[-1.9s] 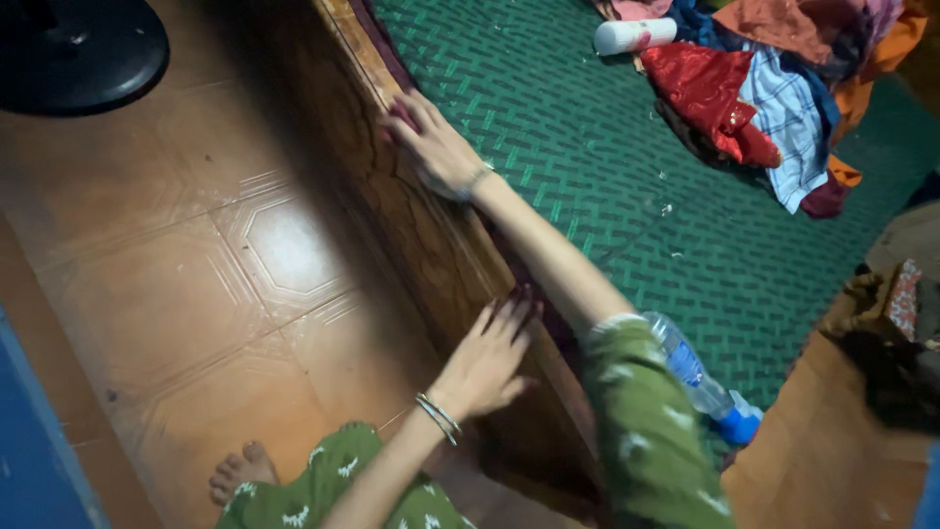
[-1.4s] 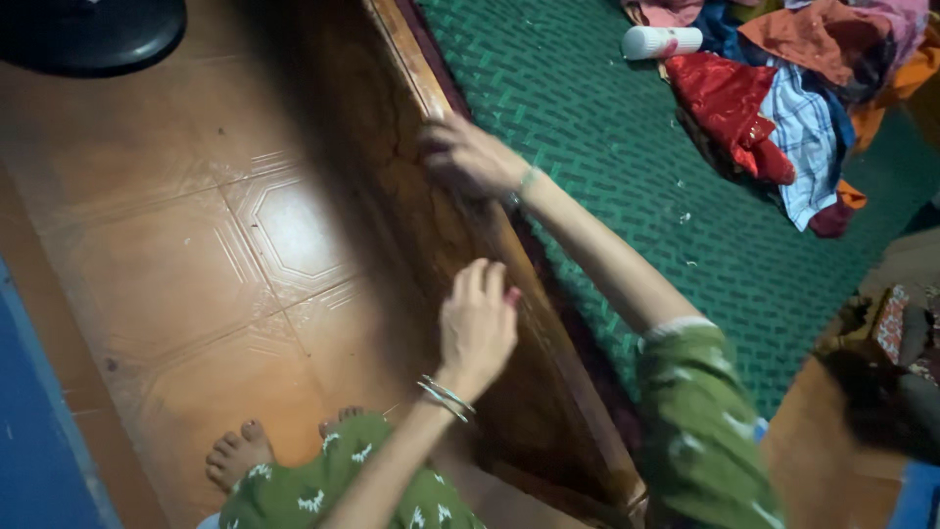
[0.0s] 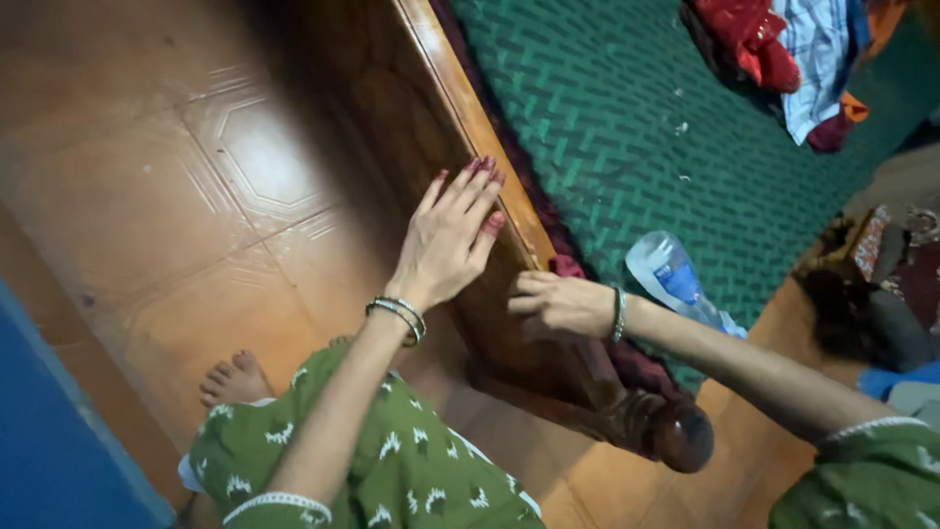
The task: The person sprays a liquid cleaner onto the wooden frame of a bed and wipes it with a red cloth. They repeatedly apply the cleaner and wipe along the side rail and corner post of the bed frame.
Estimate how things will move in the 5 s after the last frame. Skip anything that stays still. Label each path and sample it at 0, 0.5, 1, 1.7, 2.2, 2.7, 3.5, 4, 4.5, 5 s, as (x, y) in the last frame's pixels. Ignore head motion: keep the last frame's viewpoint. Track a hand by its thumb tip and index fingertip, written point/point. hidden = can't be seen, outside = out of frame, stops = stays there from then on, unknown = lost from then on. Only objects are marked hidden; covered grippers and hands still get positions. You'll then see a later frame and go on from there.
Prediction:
small dark red cloth: (566, 270) hidden hidden (622, 368) (482, 170) (493, 180) (507, 212) (405, 13) (430, 33) outside
left hand: (496, 217)/(496, 174) (494, 227)/(488, 176) (500, 234)/(492, 178) (499, 238)/(499, 181) (475, 161)/(462, 130) (483, 129)/(448, 134) (490, 155)/(450, 160) (394, 12)/(387, 27) (498, 157)/(488, 148) (461, 145)/(462, 92)
right hand: (541, 335)/(528, 328) (523, 310)/(508, 304) (533, 339)/(518, 332) (607, 442)/(590, 432) (481, 220)/(475, 186) (479, 223)/(479, 189) (496, 243)/(496, 214) (411, 48)/outside (427, 21)/outside outside

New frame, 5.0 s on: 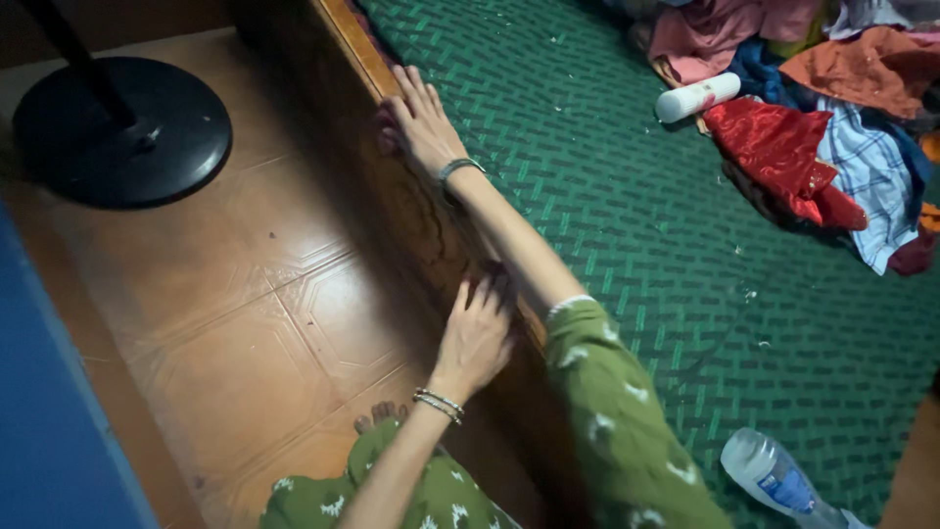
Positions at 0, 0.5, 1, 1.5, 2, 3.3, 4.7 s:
small dark red cloth: (389, 126) (432, 179) (391, 114) (423, 180) (436, 185) (439, 193) (421, 188)
left hand: (516, 334)/(510, 289) (515, 331)/(509, 298) (514, 342)/(507, 313) (532, 364)/(524, 317) (524, 363)/(524, 319) (518, 337)/(515, 318) (499, 323)/(496, 315)
right hand: (393, 134)/(392, 105) (435, 196)/(428, 171) (389, 123)/(392, 96) (424, 186)/(428, 157) (433, 196)/(436, 167) (440, 206)/(434, 177) (426, 200)/(414, 171)

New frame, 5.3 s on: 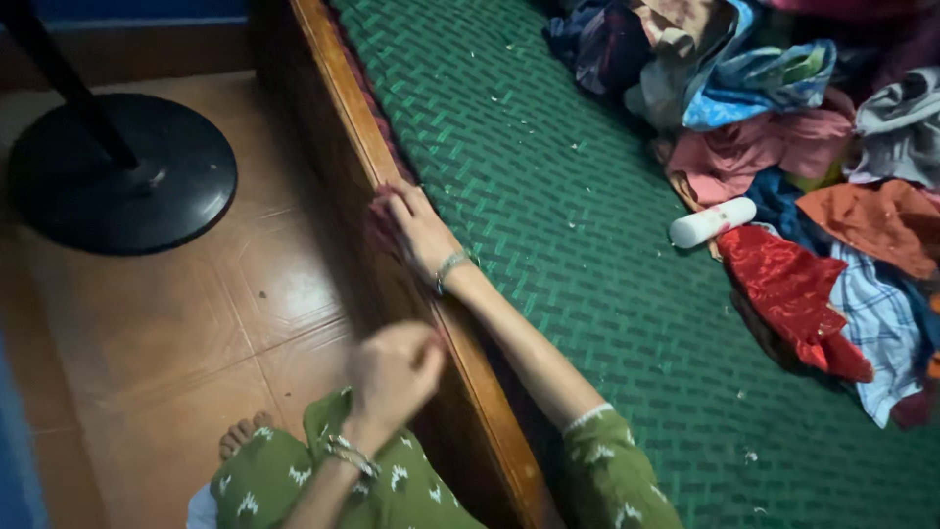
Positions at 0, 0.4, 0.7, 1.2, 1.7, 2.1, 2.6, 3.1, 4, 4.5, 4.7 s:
small dark red cloth: (383, 217) (392, 231) (404, 237) (412, 247) (537, 345) outside outside (668, 444) (401, 244) stops
clear spray bottle with blue nozzle: outside outside outside outside outside outside outside (766, 486) (472, 252) (451, 193) (441, 173)
left hand: (437, 348)/(432, 340) (430, 305)/(412, 286) (432, 309)/(400, 272) (434, 267)/(398, 230) (527, 376)/(531, 347) outside outside outside/(688, 450) (416, 249)/(398, 222) stops
right hand: (388, 224)/(380, 198) (393, 241)/(386, 216) (405, 249)/(399, 217) (514, 360)/(509, 313) outside outside outside (778, 422)/(739, 395) (438, 167)/(448, 198) (426, 100)/(430, 133) (413, 78)/(421, 114)

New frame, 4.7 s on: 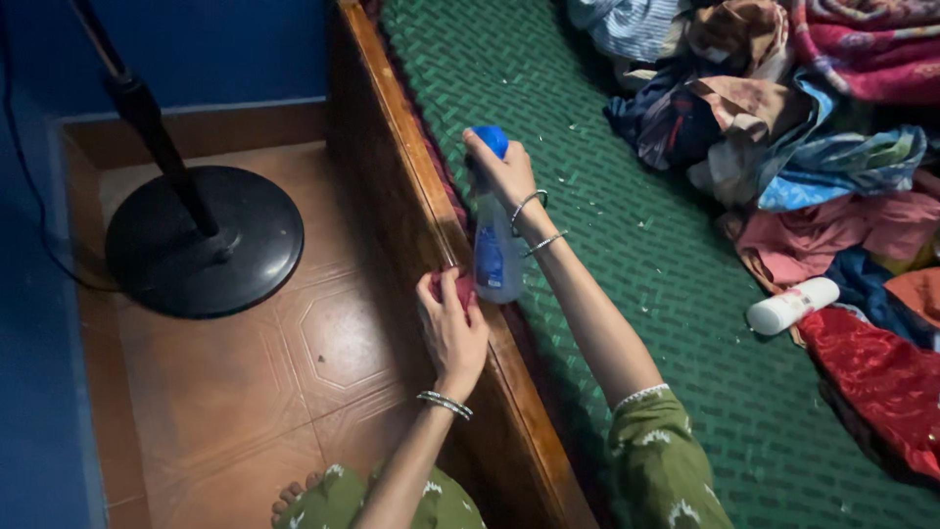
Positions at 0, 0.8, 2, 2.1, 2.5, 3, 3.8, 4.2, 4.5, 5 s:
small dark red cloth: (454, 288) (450, 275) (455, 274) (455, 275) (454, 277) (458, 274) (455, 286) (460, 284) (456, 278) (276, 309)
clear spray bottle with blue nozzle: (493, 220) (442, 99) (439, 80) (440, 78) (440, 82) (518, 139) (645, 234) (646, 235) (623, 253) (356, 254)
left hand: (473, 297)/(456, 269) (477, 287)/(453, 256) (480, 287)/(459, 260) (478, 290)/(458, 260) (479, 291)/(458, 262) (480, 292)/(460, 259) (466, 290)/(453, 266) (473, 289)/(452, 263) (458, 282)/(437, 256) (263, 297)/(228, 288)
right hand: (470, 133)/(475, 166) (427, 6)/(429, 41) outside/(435, 20) outside/(434, 20) (430, 1)/(435, 22) (535, 65)/(529, 81) (655, 199)/(669, 187) (651, 209)/(667, 195) (592, 216)/(626, 202) (324, 225)/(353, 224)

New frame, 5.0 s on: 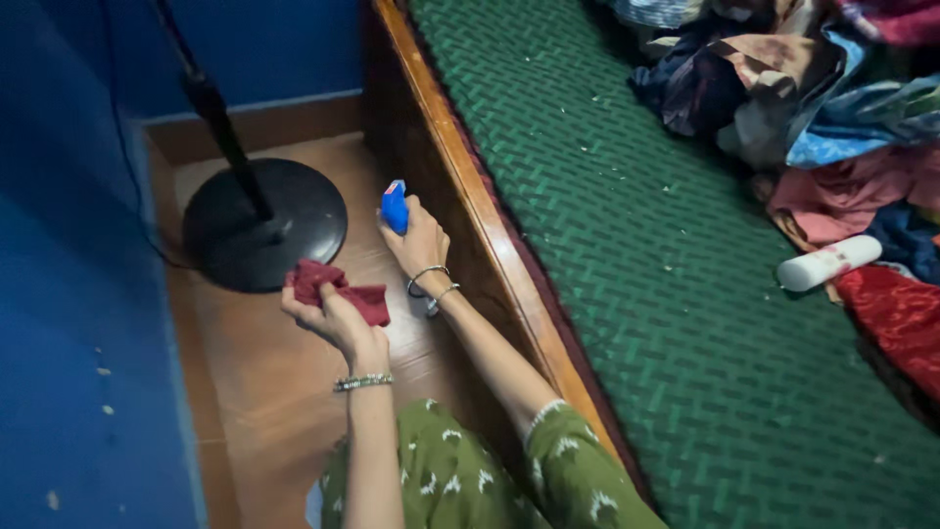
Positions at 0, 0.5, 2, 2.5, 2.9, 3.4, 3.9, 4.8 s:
small dark red cloth: (338, 291) (341, 286) (338, 288) (337, 291) (341, 294) (338, 292) (378, 282) (511, 267)
clear spray bottle with blue nozzle: (407, 240) (387, 202) (397, 245) (429, 319) (422, 321) (405, 287) (530, 219) (630, 255)
left hand: (327, 280)/(297, 272) (329, 272)/(305, 263) (329, 272)/(305, 261) (330, 278)/(304, 267) (332, 281)/(306, 269) (327, 280)/(302, 269) (372, 267)/(351, 252) (484, 262)/(490, 233)
right hand: (378, 214)/(403, 212) (362, 182)/(387, 174) (367, 225)/(397, 224) (399, 306)/(427, 305) (393, 307)/(418, 308) (372, 271)/(399, 272) (507, 175)/(539, 172) (525, 267)/(537, 222)

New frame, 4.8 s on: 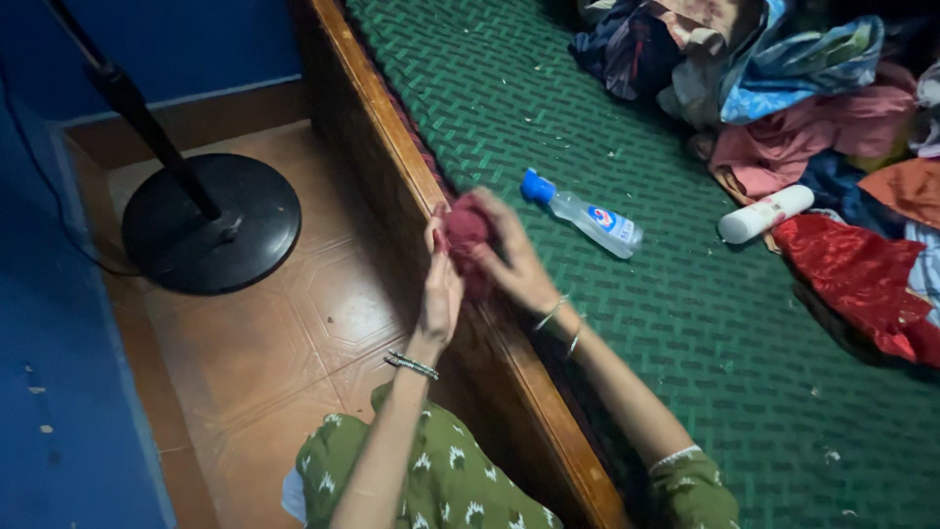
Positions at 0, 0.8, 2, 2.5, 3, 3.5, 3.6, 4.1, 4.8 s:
small dark red cloth: (467, 242) (395, 147) (457, 219) (422, 167) (404, 160) (361, 82) (366, 85) (375, 103) (377, 104)
left hand: (438, 240)/(444, 210) (491, 308)/(447, 256) (435, 283)/(421, 251) (452, 282)/(428, 246) (471, 279)/(434, 243) (478, 290)/(447, 243) (477, 282)/(445, 239) (477, 276)/(446, 235) (478, 279)/(451, 242)
right hand: (481, 242)/(489, 194) (388, 165)/(390, 132) (460, 250)/(444, 221) (431, 191)/(410, 167) (405, 191)/(398, 162) (359, 109)/(354, 80) (363, 114)/(355, 84) (374, 133)/(363, 101) (374, 133)/(365, 102)

